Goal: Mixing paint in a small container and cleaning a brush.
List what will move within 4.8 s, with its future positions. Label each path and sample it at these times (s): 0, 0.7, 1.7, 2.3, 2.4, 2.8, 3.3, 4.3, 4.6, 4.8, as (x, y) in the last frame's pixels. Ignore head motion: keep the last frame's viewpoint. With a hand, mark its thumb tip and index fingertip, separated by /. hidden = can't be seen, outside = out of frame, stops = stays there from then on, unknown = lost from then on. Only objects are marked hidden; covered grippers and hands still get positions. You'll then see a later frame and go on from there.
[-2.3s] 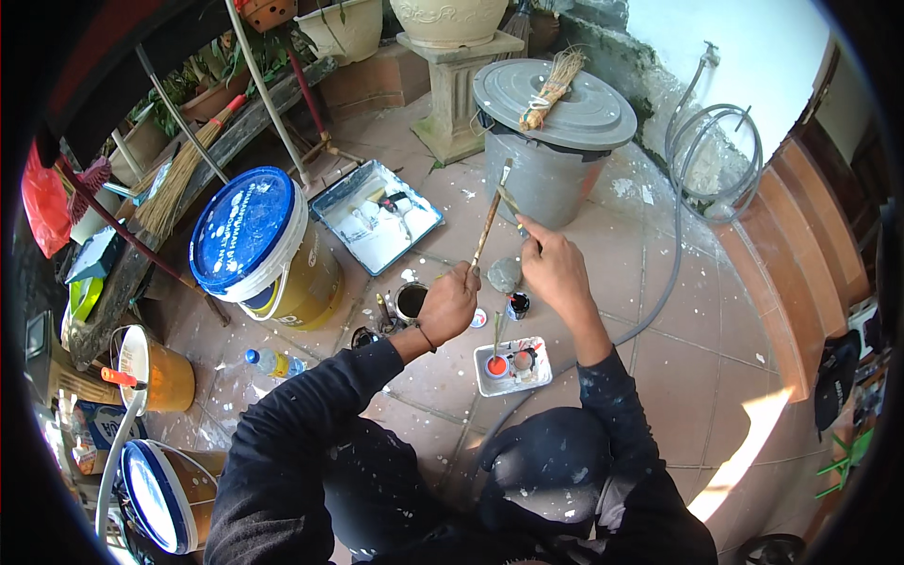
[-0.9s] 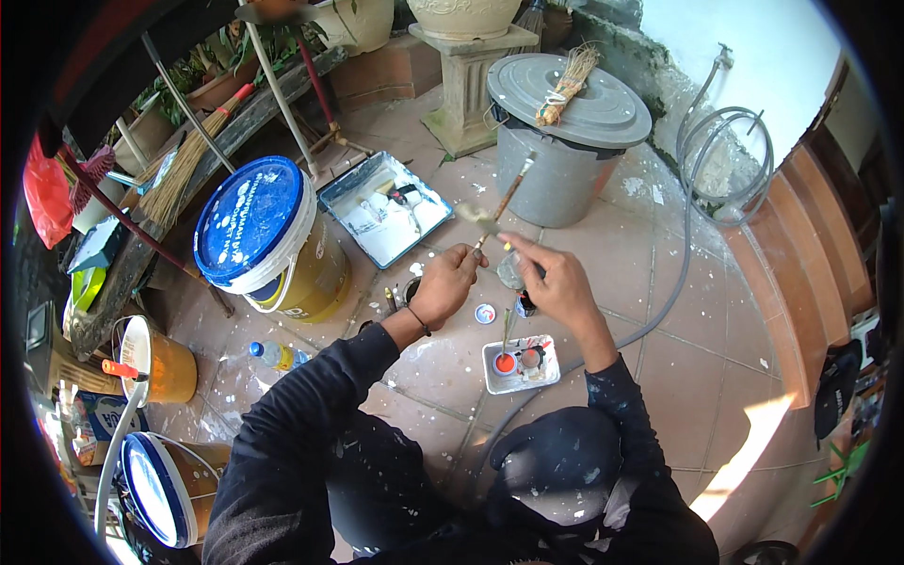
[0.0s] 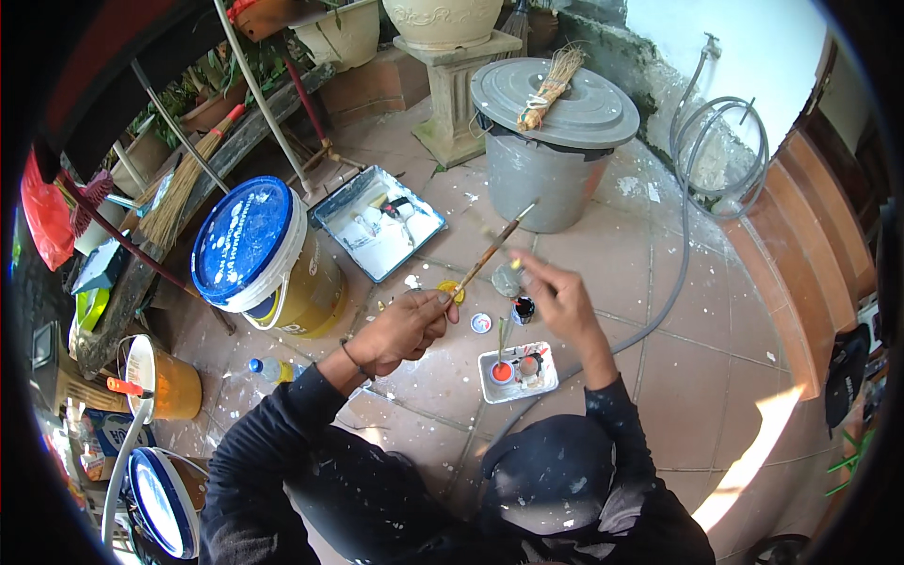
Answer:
thin wooden-handled paintbrush: (489, 254) (479, 248) (440, 218) (449, 228) (441, 215) (440, 185) (448, 185) (467, 189) stops
putty knife with black and yellow handle: (514, 261) (513, 266) (483, 277) (490, 251) (477, 267) (486, 228) (483, 238) (512, 215) (513, 220) (516, 205)
left hand: (447, 294)/(453, 319) (430, 299)/(433, 323) (421, 270)/(429, 289) (426, 275)/(435, 297) (426, 270)/(435, 292) (445, 238)/(460, 265) (453, 237)/(464, 267) (457, 250)/(462, 283) stops
right hand: (523, 286)/(508, 262) (518, 289)/(506, 265) (496, 287)/(488, 266) (496, 269)/(487, 249) (494, 270)/(484, 252) (509, 242)/(494, 214) (504, 233)/(491, 208) (532, 232)/(518, 204) (527, 236)/(511, 214) (529, 231)/(514, 206)

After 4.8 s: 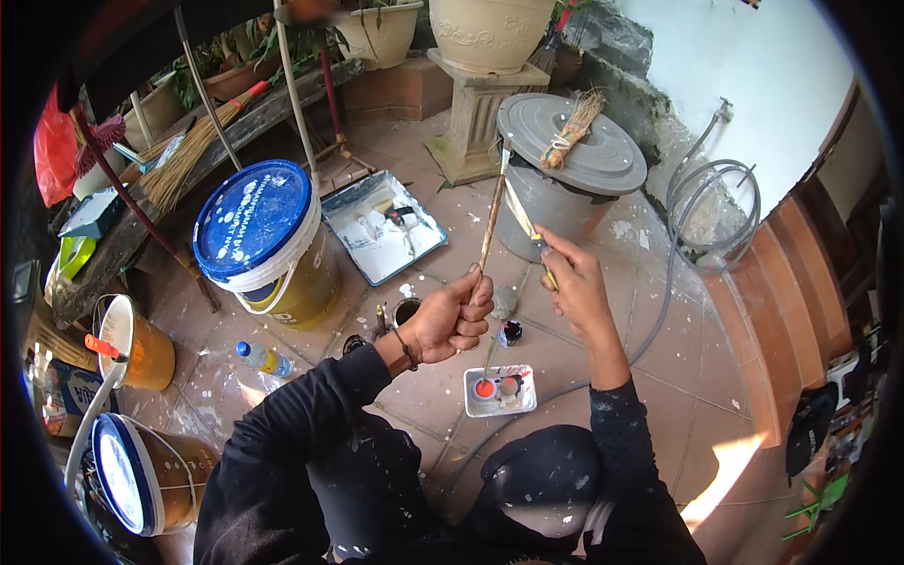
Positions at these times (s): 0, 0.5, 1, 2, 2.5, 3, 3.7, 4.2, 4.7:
thin wooden-handled paintbrush: (493, 216) (485, 220) (483, 224) (488, 233) (485, 237) (487, 239) (476, 233) (462, 219) (455, 211)
putty knife with black and yellow handle: (535, 237) (525, 252) (515, 271) (519, 265) (515, 265) (517, 260) (515, 247) (500, 267) (491, 284)
left hand: (472, 264)/(471, 300) (475, 269)/(473, 300) (473, 279)/(466, 305) (471, 285)/(459, 301) (466, 285)/(457, 296) (467, 287)/(455, 296) (463, 281)/(459, 302) (454, 270)/(459, 296) (450, 262)/(459, 288)
right hand: (544, 262)/(532, 238) (536, 272)/(527, 247) (534, 279)/(525, 259) (538, 273)/(529, 252) (534, 274)/(527, 255) (528, 279)/(521, 262) (528, 270)/(518, 249) (521, 273)/(511, 251) (515, 281)/(503, 260)

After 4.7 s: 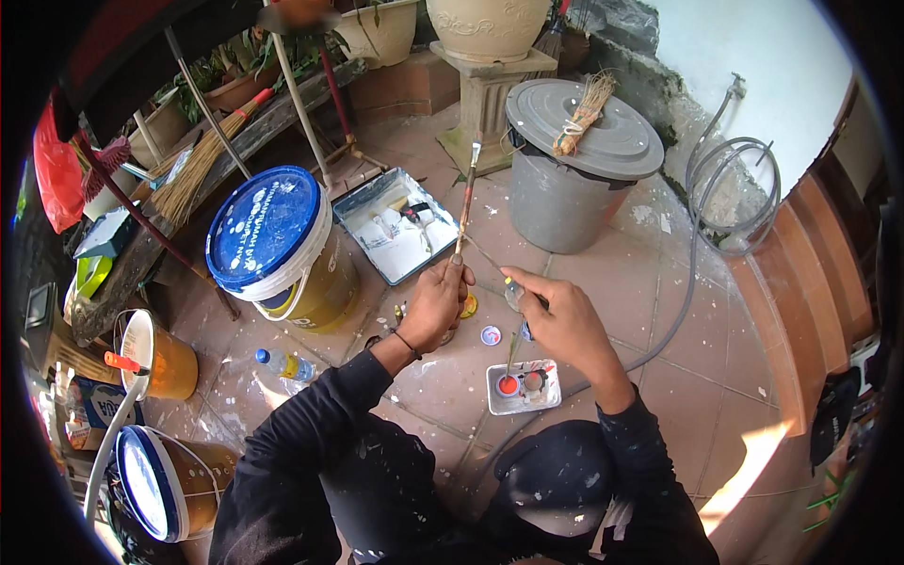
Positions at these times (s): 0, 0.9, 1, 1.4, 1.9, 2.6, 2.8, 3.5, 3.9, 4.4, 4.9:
thin wooden-handled paintbrush: (466, 206) (462, 205) (461, 199) (475, 208) (469, 208) (474, 213) (489, 228) (487, 221) (495, 224) (486, 227) (484, 223)
putty knife with black and yellow handle: (507, 280) (499, 268) (495, 284) (504, 262) (512, 250) (506, 275) (528, 239) (524, 262) (539, 235) (532, 237) (529, 236)
left hand: (464, 260)/(475, 286) (456, 260)/(465, 268) (456, 261)/(462, 268) (462, 266)/(463, 273) (460, 257)/(468, 278) (465, 269)/(466, 289) (472, 274)/(470, 293) (473, 282)/(464, 289) (475, 274)/(476, 297) (472, 274)/(473, 300) (469, 271)/(465, 299)
right hand: (532, 276)/(519, 254) (519, 294)/(506, 268) (517, 300)/(504, 275) (521, 290)/(510, 265) (528, 267)/(517, 243) (530, 280)/(519, 258) (539, 264)/(529, 239) (545, 270)/(533, 248) (546, 262)/(538, 237) stops

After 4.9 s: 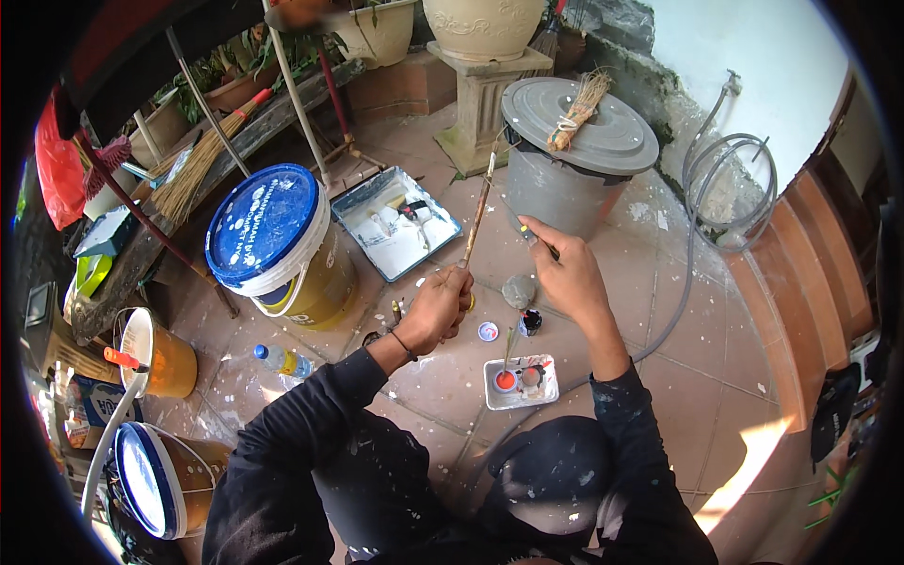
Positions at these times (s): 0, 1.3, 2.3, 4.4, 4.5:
thin wooden-handled paintbrush: (479, 216) (471, 216) (509, 225) (463, 196) (459, 195)
putty knife with black and yellow handle: (524, 229) (520, 253) (556, 242) (520, 232) (520, 233)
left hand: (464, 264)/(461, 292) (453, 262)/(458, 291) (470, 275)/(463, 311) (454, 249)/(473, 279) (452, 248)/(474, 274)
right hand: (539, 250)/(529, 227) (532, 274)/(523, 246) (556, 268)/(544, 245) (536, 247)/(521, 230) (539, 246)/(524, 228)

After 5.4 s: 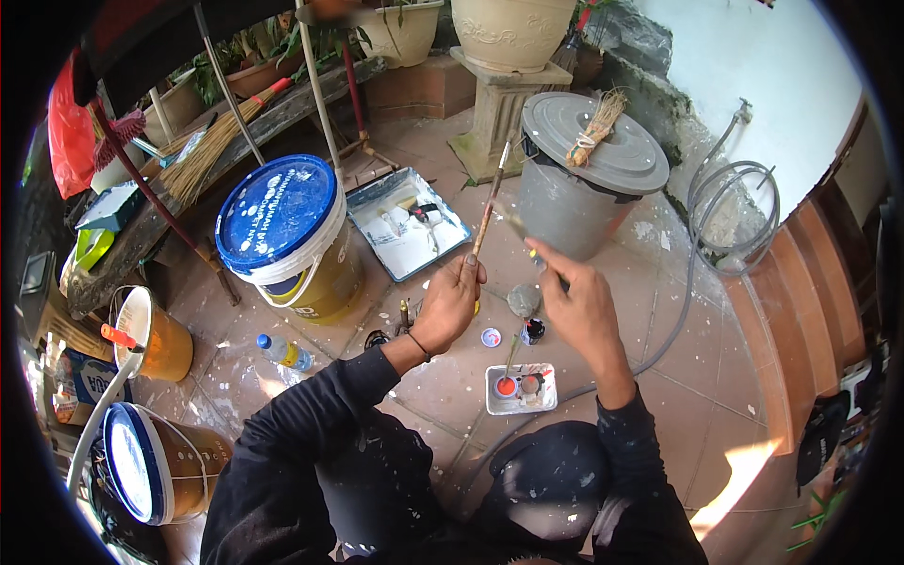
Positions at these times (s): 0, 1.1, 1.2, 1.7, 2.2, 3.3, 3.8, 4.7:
putty knife with black and yellow handle: (533, 251) (537, 242) (531, 245) (515, 271) (530, 251) (531, 245) (537, 235) (524, 267)
left hand: (473, 257)/(481, 284) (475, 267)/(470, 280) (475, 267)/(470, 281) (467, 264)/(463, 278) (477, 271)/(468, 282) (479, 266)/(489, 291) (478, 259)/(489, 285) (474, 257)/(479, 279)

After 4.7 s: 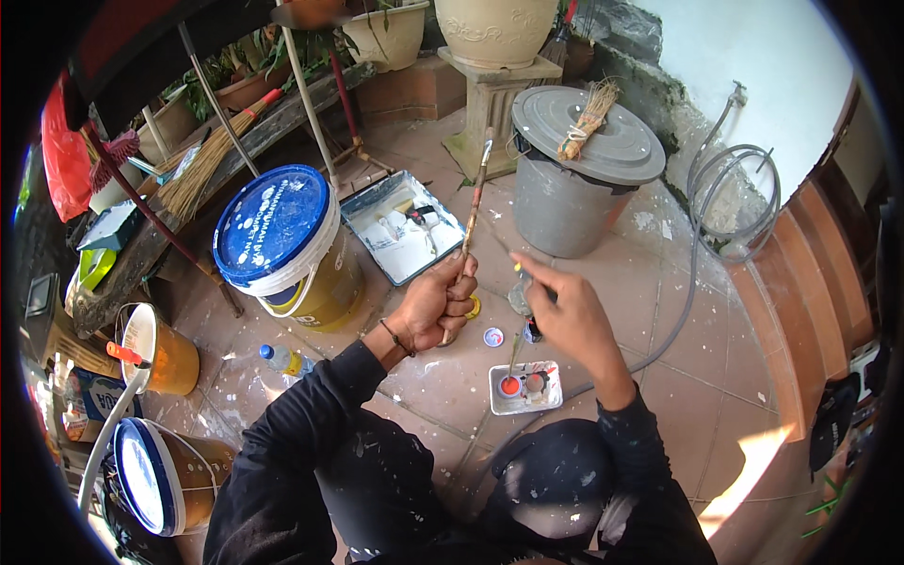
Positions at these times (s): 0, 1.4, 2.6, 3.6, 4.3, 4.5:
thin wooden-handled paintbrush: (475, 206) (484, 218) (471, 217) (476, 216) (483, 228) (477, 225)
putty knife with black and yellow handle: (517, 266) (526, 258) (510, 265) (510, 265) (525, 244) (513, 256)
right hand: (541, 269)/(530, 243) (537, 275)/(525, 252) (527, 278)/(513, 255) (531, 275)/(521, 252) (532, 273)/(521, 248) (528, 276)/(515, 254)

